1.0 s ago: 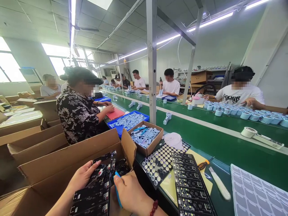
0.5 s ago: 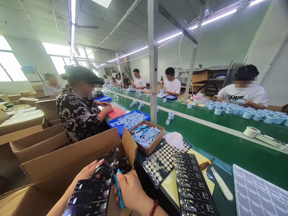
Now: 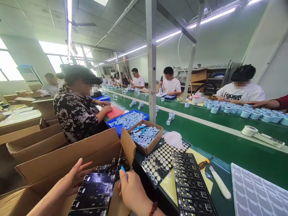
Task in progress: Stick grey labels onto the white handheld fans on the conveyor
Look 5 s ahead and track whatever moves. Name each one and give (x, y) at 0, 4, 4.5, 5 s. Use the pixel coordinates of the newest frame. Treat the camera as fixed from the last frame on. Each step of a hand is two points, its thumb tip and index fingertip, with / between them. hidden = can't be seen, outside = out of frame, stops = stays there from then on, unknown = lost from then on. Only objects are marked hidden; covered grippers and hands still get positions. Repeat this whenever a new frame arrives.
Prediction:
right hand: (121, 169)/(120, 187) outside outside outside

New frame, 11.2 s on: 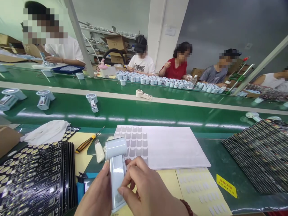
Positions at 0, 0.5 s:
white handheld fan: (117, 171) (104, 145)
left hand: (111, 163)/(124, 157) (110, 142)/(111, 133)
right hand: (123, 193)/(124, 193) (146, 137)/(144, 129)

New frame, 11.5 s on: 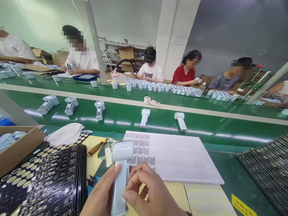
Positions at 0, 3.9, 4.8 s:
white handheld fan: (121, 175) (135, 119) (135, 119)
white handheld fan: (99, 110) hidden (116, 178)
right hand: (128, 198)/(128, 198) (124, 191)/(139, 160) (132, 203)/(133, 203)

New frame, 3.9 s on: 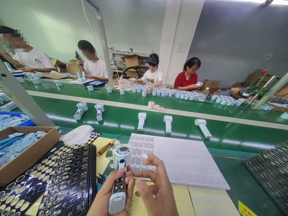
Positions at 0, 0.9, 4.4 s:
white handheld fan: hidden (125, 174) (138, 120)
white handheld fan: (99, 111) (99, 111) (121, 182)
right hand: (132, 184)/(145, 159) (139, 197)/(140, 197) (129, 211)/(130, 176)

